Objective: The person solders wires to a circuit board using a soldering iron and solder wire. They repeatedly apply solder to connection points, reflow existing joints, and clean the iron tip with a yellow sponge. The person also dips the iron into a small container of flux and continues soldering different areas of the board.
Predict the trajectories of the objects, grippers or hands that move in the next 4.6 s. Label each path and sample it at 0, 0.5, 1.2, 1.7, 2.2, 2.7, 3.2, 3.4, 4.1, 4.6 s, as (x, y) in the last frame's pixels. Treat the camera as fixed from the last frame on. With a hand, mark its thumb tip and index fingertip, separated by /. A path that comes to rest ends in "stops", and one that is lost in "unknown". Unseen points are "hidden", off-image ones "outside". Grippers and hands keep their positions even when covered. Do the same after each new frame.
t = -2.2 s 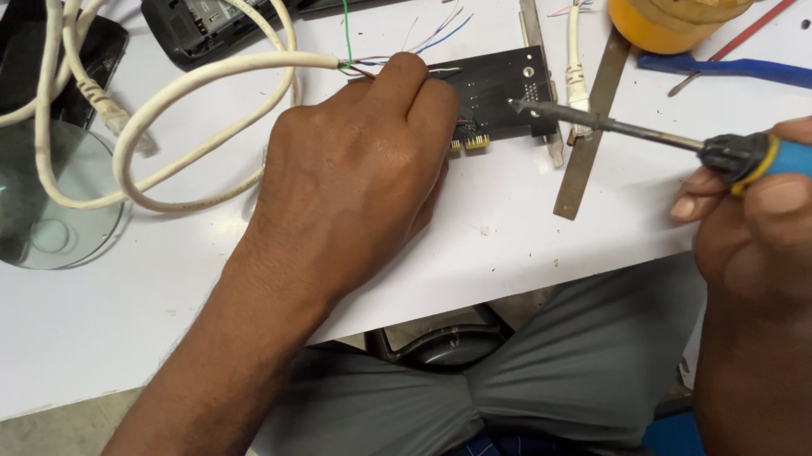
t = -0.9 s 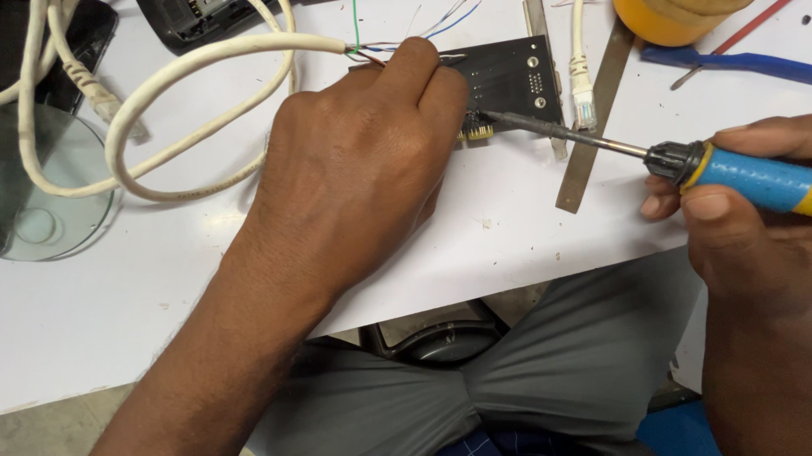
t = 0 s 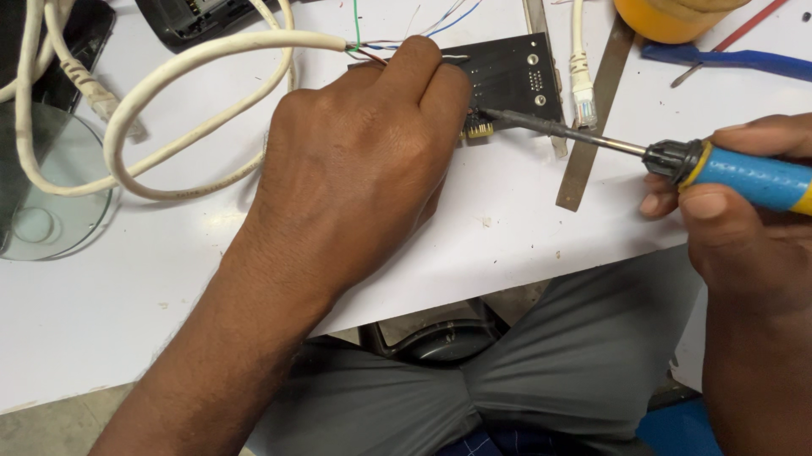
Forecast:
blue and yellow soldering iron: (694, 162) (693, 165) (690, 166) (684, 176) (702, 175) (692, 182) (683, 182) (704, 172) (705, 173) (696, 174)
white network cable with stripped wires: (173, 68) (172, 68) (173, 68) (173, 70) (172, 69) (178, 79) (189, 103) (188, 103) (184, 102) (178, 85)
left hand: (414, 106)/(420, 111) (417, 102)/(423, 111) (417, 102)/(420, 113) (417, 103)/(420, 115) (421, 103)/(421, 115) (411, 111)/(416, 123) (418, 130)/(420, 126) (417, 134)/(418, 129) (421, 129)/(418, 135) (437, 129)/(439, 118)
right hand: (694, 190)/(717, 148) (692, 191)/(718, 153) (688, 194)/(715, 151) (678, 204)/(711, 158) (696, 204)/(728, 155) (683, 201)/(724, 161) (673, 191)/(733, 151) (690, 186)/(748, 143) (692, 185)/(748, 142) (686, 184)/(740, 154)

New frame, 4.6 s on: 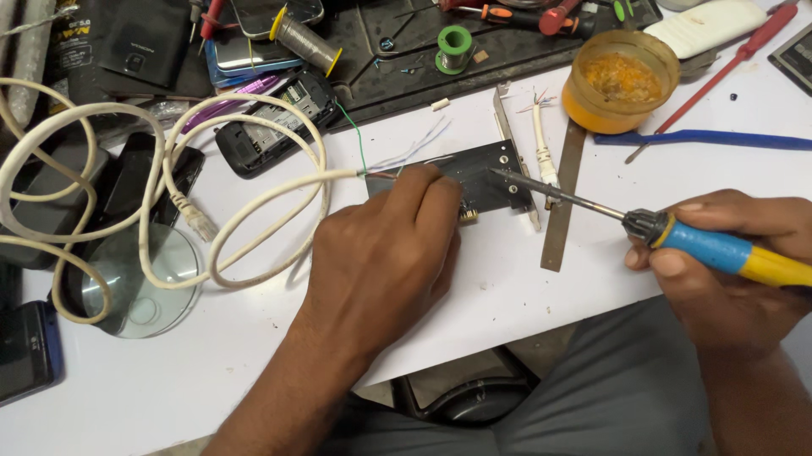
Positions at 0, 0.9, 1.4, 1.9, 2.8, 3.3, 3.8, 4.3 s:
blue and yellow soldering iron: (669, 233) (683, 221) (662, 144) (583, 136) (588, 144) (704, 158) (712, 137) (724, 141)
white network cable with stripped wires: (249, 208) (233, 193) (253, 183) (264, 193) (268, 193) (244, 192) (194, 119) (194, 119)
left hand: (439, 215)/(439, 209) (414, 163)/(411, 170) (478, 158)/(469, 161) (498, 181)/(487, 178) (498, 184)/(491, 186) (431, 160)/(433, 174) (406, 120)/(410, 100) (254, 127)/(277, 93)
right hand: (662, 242)/(701, 215) (678, 237)/(721, 206) (601, 185)/(626, 167) (537, 185)/(548, 169) (547, 184)/(555, 170) (772, 209)/(757, 108) (730, 165)/(733, 131) (752, 157)/(739, 145)

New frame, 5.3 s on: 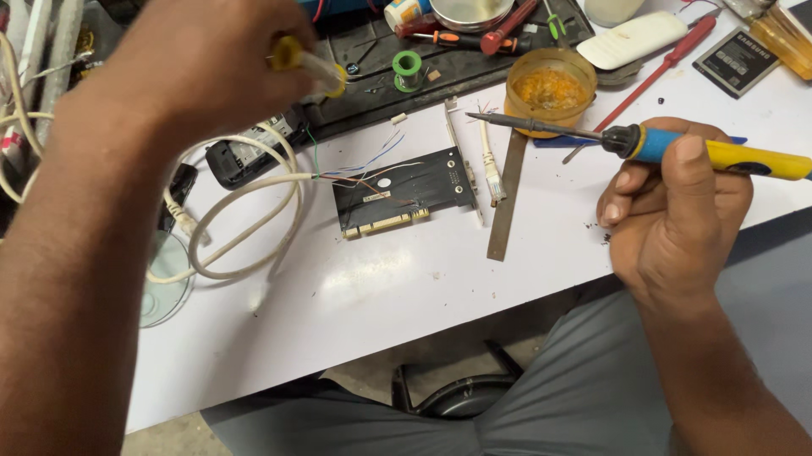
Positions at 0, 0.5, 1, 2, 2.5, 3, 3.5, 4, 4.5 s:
blue and yellow soldering iron: (647, 144) (645, 143) (647, 144) (650, 144) (618, 140) (618, 135) (617, 136) (629, 140) (633, 142)
yellow spool of solder wire: (311, 67) (422, 116) (424, 118) (415, 116) stops
left hand: (310, 92)/(297, 57) (419, 128)/(425, 86) (418, 122)/(436, 98) (426, 119)/(433, 44) (393, 161)/(412, 132) (378, 154)/(389, 131) (381, 156)/(393, 131) (393, 167)/(390, 163) (369, 179)/(371, 188)
right hand: (693, 145)/(647, 159) (696, 144)/(646, 156) (696, 144)/(649, 149) (699, 141)/(649, 151) (655, 132)/(629, 145) (660, 125)/(624, 144) (660, 128)/(621, 146) (677, 128)/(636, 163) (679, 140)/(640, 165)

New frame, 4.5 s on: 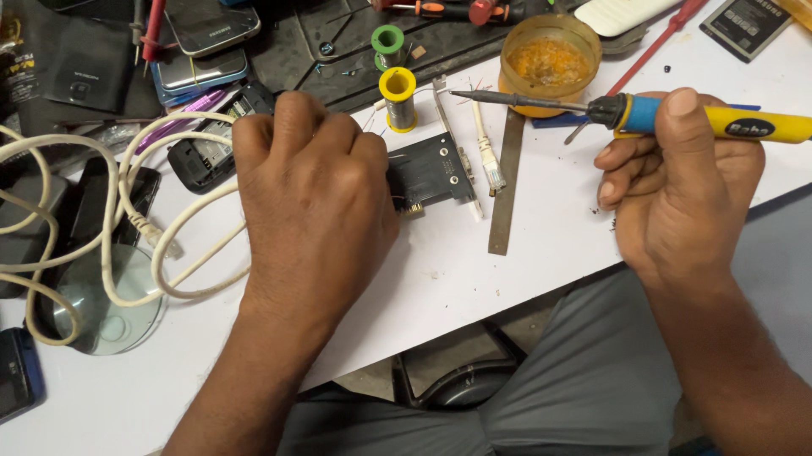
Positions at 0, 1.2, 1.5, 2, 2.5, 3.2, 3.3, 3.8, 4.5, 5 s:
blue and yellow soldering iron: (636, 114) (651, 122) (629, 135) (609, 151) (602, 154) (596, 158) (594, 158) (595, 159) (591, 162) (593, 167)
left hand: (353, 171)/(356, 180) (382, 172)/(371, 185) (383, 174)/(369, 188) (381, 175)/(371, 192) (383, 174)/(372, 191) (387, 177)/(376, 190) stops
right hand: (687, 111)/(643, 139) (699, 122)/(642, 160) (668, 134)/(630, 157) (637, 156)/(613, 150) (631, 162)/(617, 144) (621, 165)/(619, 143) (620, 163)/(617, 145) (620, 163)/(617, 145) (610, 167)/(616, 144) (614, 178)/(616, 149)

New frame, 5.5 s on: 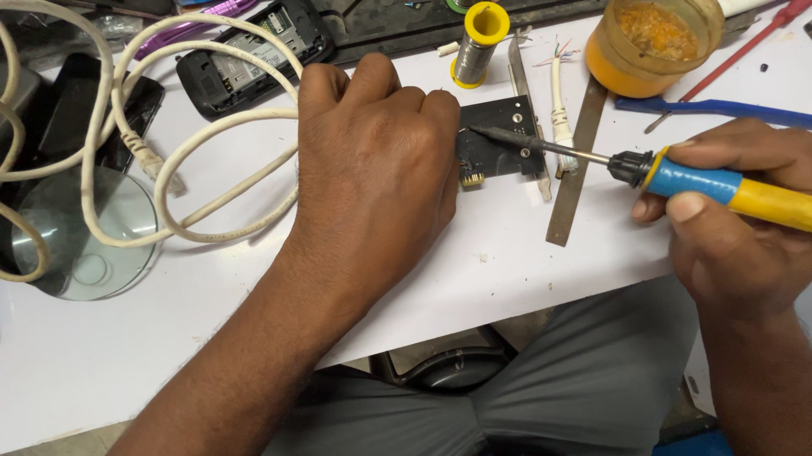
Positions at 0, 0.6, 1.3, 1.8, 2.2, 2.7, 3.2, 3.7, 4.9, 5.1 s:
blue and yellow soldering iron: (662, 175) (691, 163) (682, 168) (666, 172) (662, 171) (652, 171) (655, 171) (651, 168) (653, 168) (662, 165)
right hand: (681, 194)/(692, 161) (713, 189)/(715, 150) (707, 190)/(715, 166) (690, 192)/(695, 164) (687, 190)/(690, 161) (676, 186)/(676, 160) (679, 187)/(682, 158) (677, 187)/(677, 158) (679, 186)/(679, 158) (687, 186)/(686, 157)

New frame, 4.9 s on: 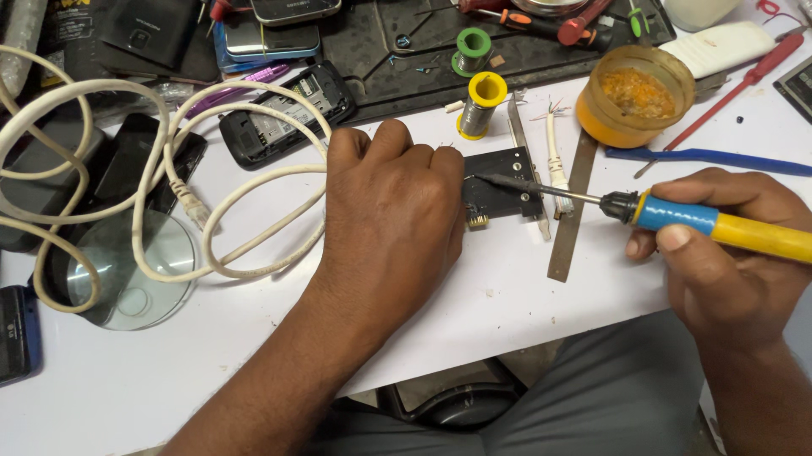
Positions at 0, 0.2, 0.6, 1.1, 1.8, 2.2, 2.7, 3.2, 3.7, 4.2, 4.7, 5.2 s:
blue and yellow soldering iron: (647, 212) (655, 209) (647, 211) (649, 214) (650, 215) (653, 213) (652, 214) (672, 213) (683, 207) (679, 208) (681, 207) (714, 197)
left hand: (441, 191)/(434, 202) (443, 194)/(435, 202) (440, 193)/(433, 202) (443, 192)/(434, 204) (439, 190)/(432, 203) (441, 192)/(432, 203) (438, 192)/(433, 203) (438, 190)/(432, 205) (439, 195)/(435, 199) (439, 200)/(434, 199) (444, 194)/(434, 196) (452, 179)/(441, 191)
right hand: (672, 229)/(670, 203) (678, 229)/(676, 202) (671, 230)/(669, 203) (675, 231)/(671, 204) (674, 234)/(671, 207) (677, 231)/(677, 206) (677, 232)/(675, 207) (700, 231)/(698, 211) (713, 234)/(704, 214) (708, 232)/(700, 215) (711, 229)/(702, 213) (762, 212)/(726, 213)

